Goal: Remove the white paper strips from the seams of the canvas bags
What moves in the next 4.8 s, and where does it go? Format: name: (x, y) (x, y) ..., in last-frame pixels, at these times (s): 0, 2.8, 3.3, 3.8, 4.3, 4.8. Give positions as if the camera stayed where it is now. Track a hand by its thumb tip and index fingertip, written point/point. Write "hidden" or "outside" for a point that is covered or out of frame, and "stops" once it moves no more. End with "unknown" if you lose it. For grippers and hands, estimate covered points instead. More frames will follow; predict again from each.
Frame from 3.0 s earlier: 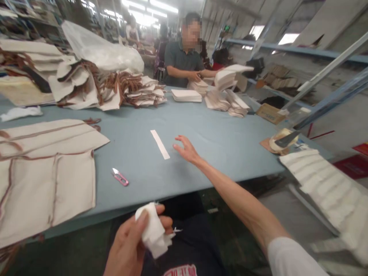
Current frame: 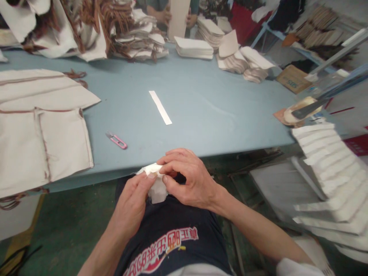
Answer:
bundle of white strips: (155, 182) hidden hidden hidden (170, 188) (170, 187)
wide white strip: hidden (125, 41) (125, 102) (130, 110) stops
right hand: (165, 175)/(160, 179) (120, 3)/(118, 8) (131, 116)/(135, 120) (149, 118)/(148, 110) (184, 181)/(174, 182) (177, 176)/(177, 183)

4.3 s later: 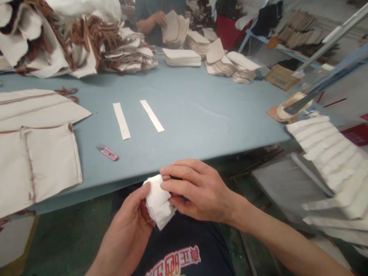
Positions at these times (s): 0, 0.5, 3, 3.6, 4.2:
bundle of white strips: (158, 201) (157, 200) hidden (148, 197) (150, 195)
left hand: (152, 180)/(162, 179) (157, 182)/(165, 190) unknown
right hand: (171, 192)/(160, 194) (164, 187)/(165, 194) (135, 114)/(137, 119) (142, 133)/(143, 135) (165, 182)/(160, 178)

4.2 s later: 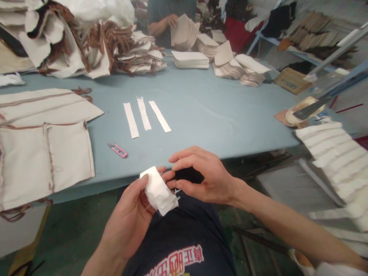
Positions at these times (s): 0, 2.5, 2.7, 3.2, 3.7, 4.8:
bundle of white strips: (159, 191) hidden hidden hidden hidden (173, 200)
creased white strip: hidden (165, 67) (164, 85) (167, 107) stops
right hand: (174, 179)/(170, 175) (164, 36)/(164, 46) (166, 70)/(166, 77) (175, 118)/(174, 121) (184, 119)/(182, 117) (176, 191)/(178, 197)

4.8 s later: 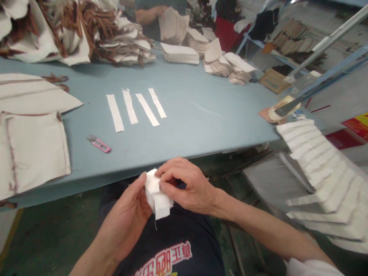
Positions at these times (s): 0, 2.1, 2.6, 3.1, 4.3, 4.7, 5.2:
bundle of white strips: (158, 194) hidden hidden (178, 188) (167, 191) (162, 187) (160, 187)
white strip with curled end: hidden (164, 62) (169, 100) (173, 107) stops
right hand: (160, 183)/(162, 190) (169, 37)/(166, 44) (175, 108)/(174, 110) (186, 103)/(182, 110) (178, 186)/(180, 193) (174, 168)/(173, 169) (168, 188)/(157, 178)

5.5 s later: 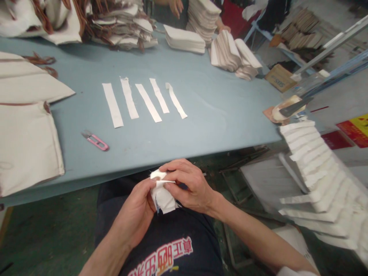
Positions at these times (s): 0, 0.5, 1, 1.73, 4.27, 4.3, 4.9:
bundle of white strips: (163, 192) (157, 191) (155, 194) (155, 197) hidden hidden hidden
narrow white strip: hidden hidden hidden hidden (183, 54) (182, 54) (189, 80)
left hand: (163, 179)/(163, 182) (159, 176)/(160, 180) (155, 177)/(158, 176) (163, 180)/(163, 182) unknown
right hand: (164, 184)/(161, 185) (163, 177)/(157, 188) (172, 193)/(158, 188) (165, 194)/(161, 195) (205, 18)/(190, 36) (203, 22)/(189, 42) (205, 71)/(194, 95)

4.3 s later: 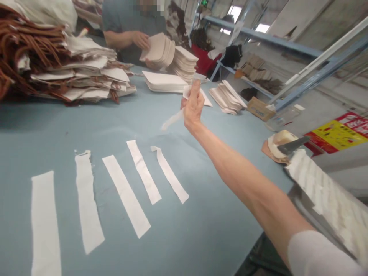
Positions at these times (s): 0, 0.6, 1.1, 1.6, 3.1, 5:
narrow white strip: (175, 117) (182, 150) (184, 152) stops
right hand: (198, 82)/(181, 99) (211, 142)/(197, 163) unknown

